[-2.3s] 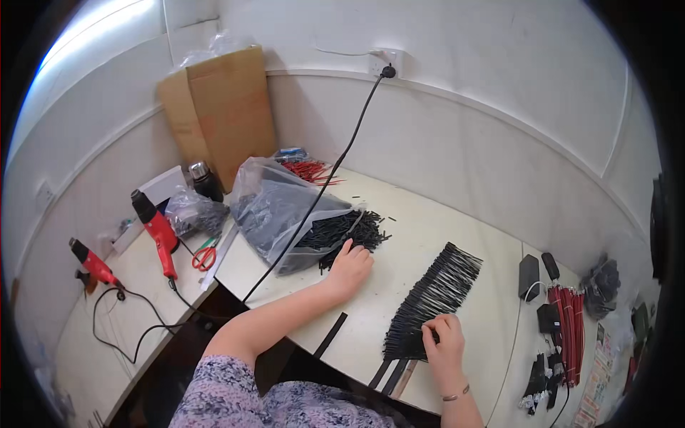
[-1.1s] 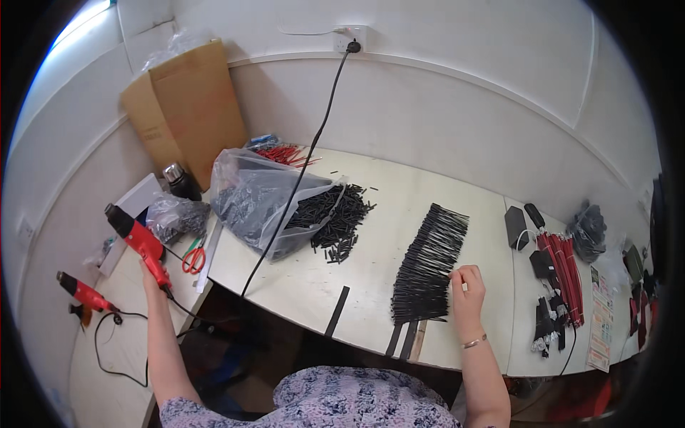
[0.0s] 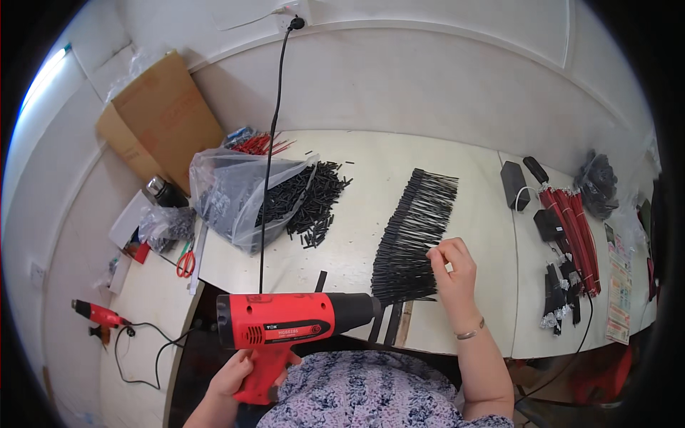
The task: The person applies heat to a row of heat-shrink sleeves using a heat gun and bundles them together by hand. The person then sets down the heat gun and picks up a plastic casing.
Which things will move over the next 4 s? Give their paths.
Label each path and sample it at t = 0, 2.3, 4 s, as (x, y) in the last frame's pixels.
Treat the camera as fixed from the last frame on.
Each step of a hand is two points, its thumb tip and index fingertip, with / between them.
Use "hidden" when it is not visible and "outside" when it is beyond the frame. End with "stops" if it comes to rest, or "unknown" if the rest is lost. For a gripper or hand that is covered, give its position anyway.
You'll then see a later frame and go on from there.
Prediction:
large red and black heat gun: (280, 324) (286, 319) (284, 310)

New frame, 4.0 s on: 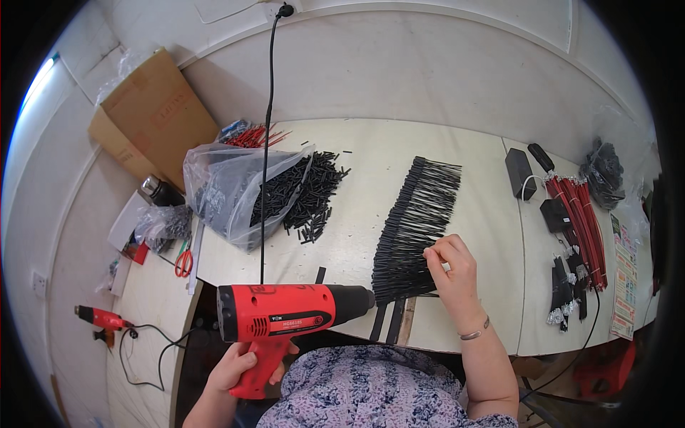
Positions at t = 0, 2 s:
large red and black heat gun: (278, 315) (277, 301)
left hand: (252, 356)/(281, 330) (252, 339)/(281, 316)

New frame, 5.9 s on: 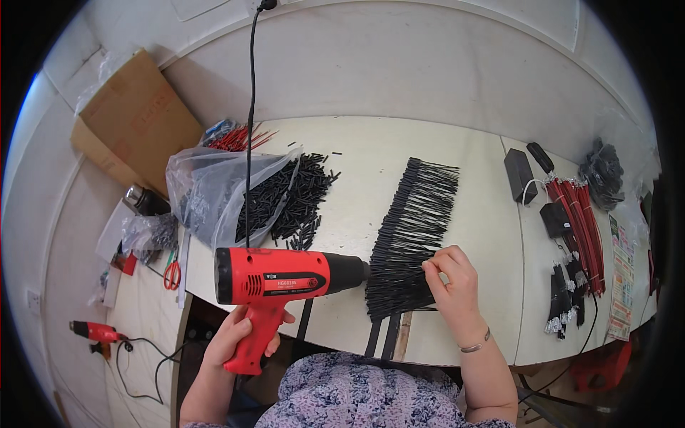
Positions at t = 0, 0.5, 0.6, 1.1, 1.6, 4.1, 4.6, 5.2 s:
large red and black heat gun: (275, 281) (276, 274) (277, 272) (280, 266) (281, 262) (294, 231) (295, 225) (297, 220)
left hand: (247, 321)/(275, 297) (249, 312)/(276, 289) (248, 308)/(276, 289) (250, 304)/(278, 284) (251, 299)/(280, 278) (263, 266)/(290, 249) (264, 258)/(291, 244) (267, 250)/(293, 238)

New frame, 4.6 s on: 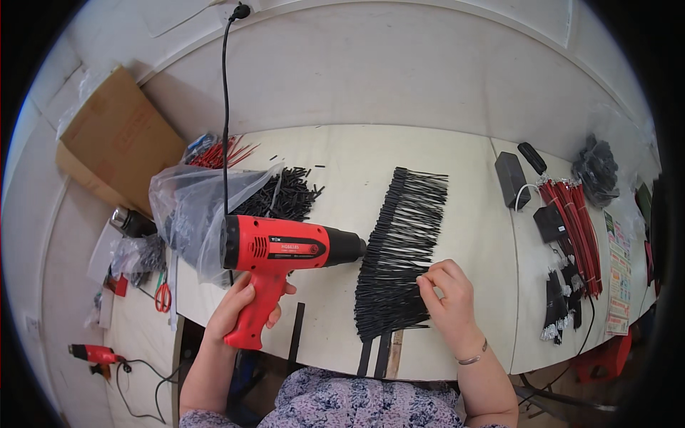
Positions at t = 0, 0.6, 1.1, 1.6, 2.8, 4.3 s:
large red and black heat gun: (278, 249) (280, 243) (286, 236) (291, 229) (299, 212) (312, 191)
left hand: (249, 287)/(276, 267) (250, 279)/(278, 260) (255, 272)/(282, 252) (261, 262)/(288, 246) (271, 244)/(296, 229) (286, 221)/(308, 209)

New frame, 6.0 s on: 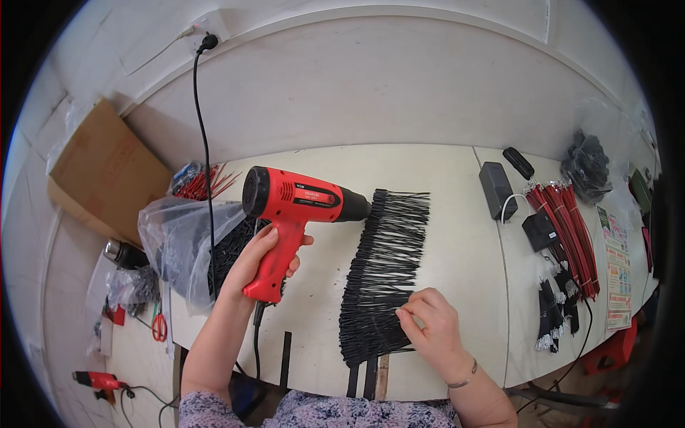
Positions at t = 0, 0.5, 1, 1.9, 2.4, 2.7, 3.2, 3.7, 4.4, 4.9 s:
large red and black heat gun: (296, 202) (304, 193) (306, 186) (310, 178) (311, 175) (315, 173) (329, 166) (328, 166) (326, 178) (319, 192)
left hand: (277, 228)/(298, 220) (283, 217)/(303, 210) (287, 208)/(307, 203) (295, 198)/(312, 198) (299, 194)/(314, 194) (302, 189)/(317, 191) (318, 182)/(326, 183) (318, 184)/(323, 185) (314, 201)/(321, 199) (306, 220)/(315, 213)

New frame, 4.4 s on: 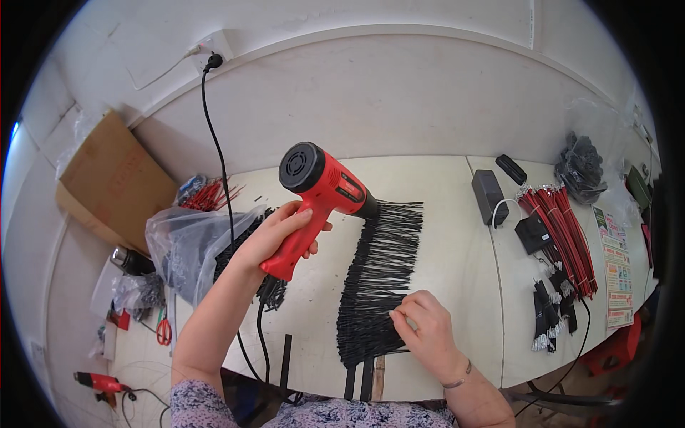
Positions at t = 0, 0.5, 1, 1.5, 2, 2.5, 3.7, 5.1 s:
large red and black heat gun: (322, 189) (315, 202) (311, 217) (303, 232) (294, 250) (285, 271) (272, 315) (264, 370)
left hand: (311, 210)/(318, 210) (304, 227)/(313, 222) (298, 244)/(307, 233) (292, 262)/(301, 249) (282, 284)/(293, 264) (274, 307)/(286, 280) (263, 354)/(275, 320) (255, 409)/(271, 379)
right hand: (393, 315)/(401, 314) (395, 311)/(401, 312) (396, 309)/(403, 309) (396, 306)/(403, 308) (399, 303)/(406, 305) (398, 301)/(405, 303) (399, 297)/(406, 301) (398, 294)/(405, 298)

